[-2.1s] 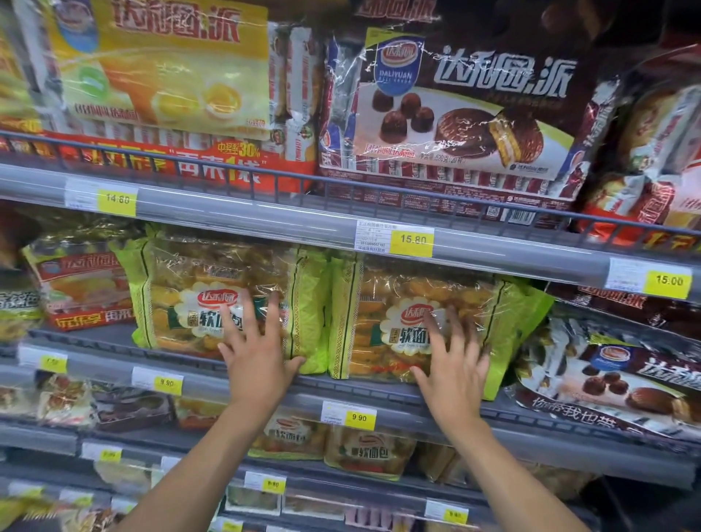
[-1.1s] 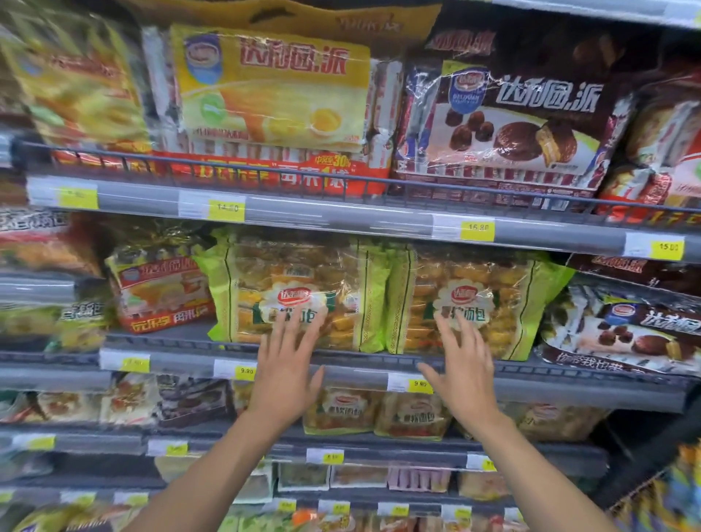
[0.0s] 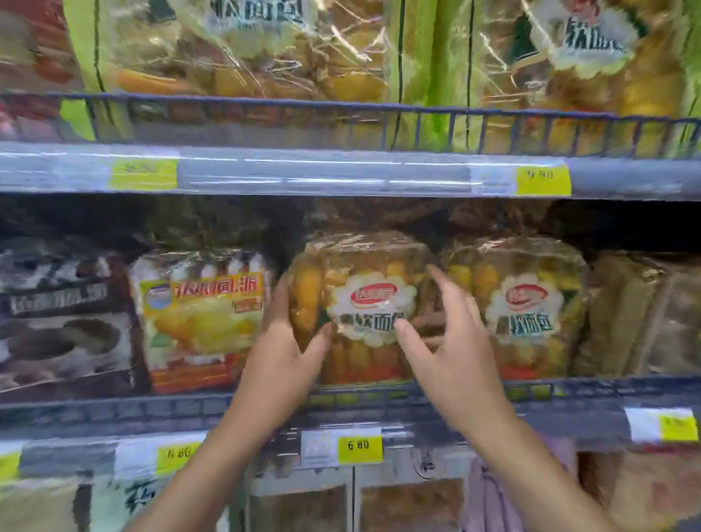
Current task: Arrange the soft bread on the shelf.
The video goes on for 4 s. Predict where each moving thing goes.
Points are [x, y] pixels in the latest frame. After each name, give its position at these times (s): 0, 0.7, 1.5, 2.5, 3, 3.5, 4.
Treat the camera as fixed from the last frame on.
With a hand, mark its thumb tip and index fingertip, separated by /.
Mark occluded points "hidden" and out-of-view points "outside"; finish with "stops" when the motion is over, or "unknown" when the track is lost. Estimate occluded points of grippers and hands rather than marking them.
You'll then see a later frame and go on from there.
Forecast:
small clear bag of soft bread with gathered top: [364, 310] [345, 317] [348, 314] [350, 311] [352, 307] [351, 314] [353, 318]
left hand: [332, 321]/[290, 263] [310, 312]/[280, 267] [311, 313]/[282, 268] [320, 339]/[284, 261] [329, 333]/[290, 261] [331, 339]/[284, 259] [329, 329]/[309, 277]
right hand: [400, 317]/[425, 264] [356, 249]/[396, 219] [359, 307]/[404, 283] [345, 347]/[415, 260] [348, 340]/[415, 261] [339, 340]/[418, 260] [400, 340]/[422, 279]

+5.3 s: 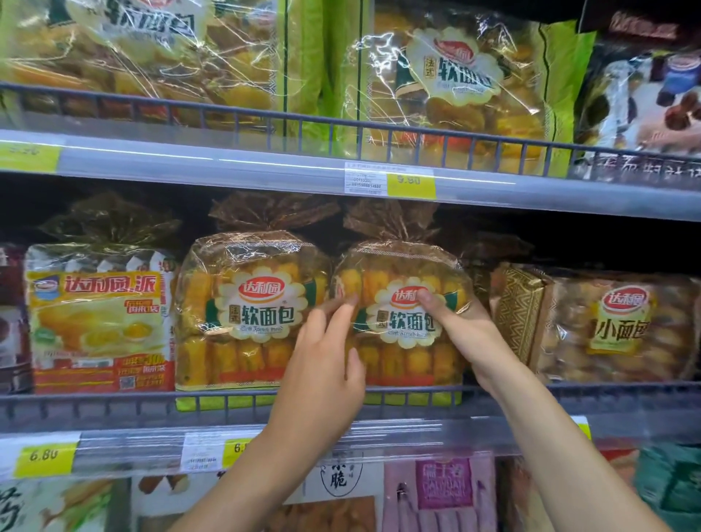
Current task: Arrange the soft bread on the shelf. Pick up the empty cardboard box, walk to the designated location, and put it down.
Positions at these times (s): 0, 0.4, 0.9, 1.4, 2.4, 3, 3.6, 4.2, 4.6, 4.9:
small clear bag of soft bread with gathered top: [252, 316] [252, 316] [252, 316] [252, 316] [252, 316] [259, 312] [264, 314] [272, 313] [284, 362] [284, 362]
left hand: [354, 340]/[358, 284] [352, 346]/[354, 288] [356, 345]/[356, 289] [359, 352]/[353, 292] [266, 355]/[243, 285] [271, 356]/[240, 267] [298, 358]/[277, 261] [292, 358]/[276, 262] [320, 364]/[307, 286] [558, 493]/[558, 381]
right hand: [418, 294]/[423, 286] [416, 290]/[421, 282] [431, 281]/[422, 284] [472, 252]/[429, 276] [390, 360]/[439, 272] [372, 357]/[423, 265] [348, 353]/[407, 255] [348, 348]/[408, 259] [390, 355]/[440, 267] [644, 495]/outside

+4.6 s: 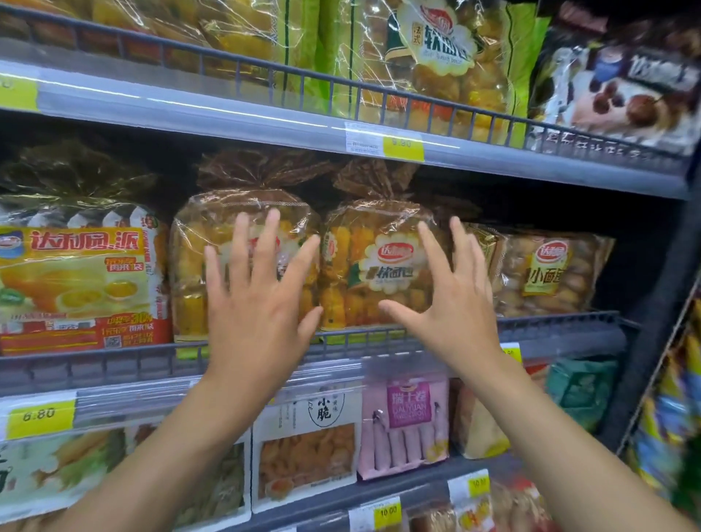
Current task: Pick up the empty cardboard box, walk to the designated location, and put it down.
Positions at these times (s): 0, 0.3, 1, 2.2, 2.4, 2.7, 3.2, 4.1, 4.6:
left hand: [319, 310]/[307, 240] [513, 384]/[517, 306] outside outside outside outside unknown
right hand: [381, 299]/[424, 222] [566, 379]/[628, 290] unknown

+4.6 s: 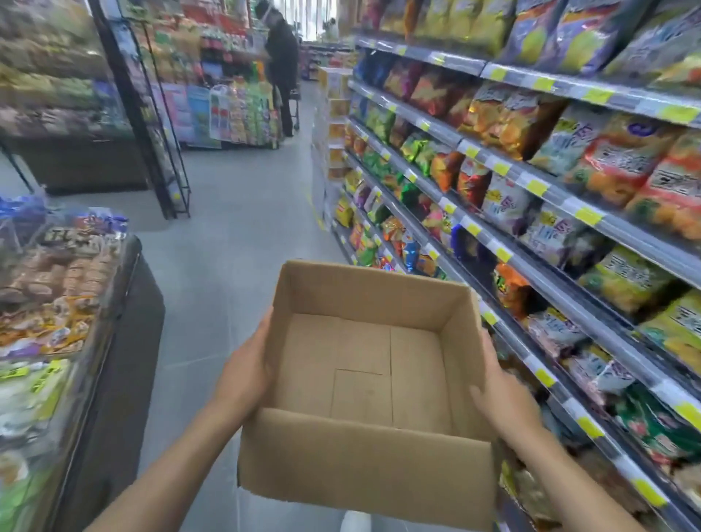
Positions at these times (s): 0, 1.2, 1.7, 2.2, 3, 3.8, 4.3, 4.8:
empty open cardboard box: [370, 389] [244, 191] [242, 158] [225, 135] [239, 117] [269, 125] [281, 158] [296, 190]
left hand: [266, 350]/[276, 297] [186, 190]/[183, 160] [198, 157]/[195, 134] [187, 135]/[185, 116] [210, 114]/[211, 103] [258, 121]/[269, 118] [279, 151]/[288, 153] [292, 183]/[301, 182]
right hand: [473, 389]/[492, 327] [298, 185]/[290, 157] [284, 156]/[277, 134] [263, 134]/[254, 115] [269, 119]/[267, 106] [284, 136]/[293, 129] [289, 172]/[300, 168] [302, 203]/[313, 200]

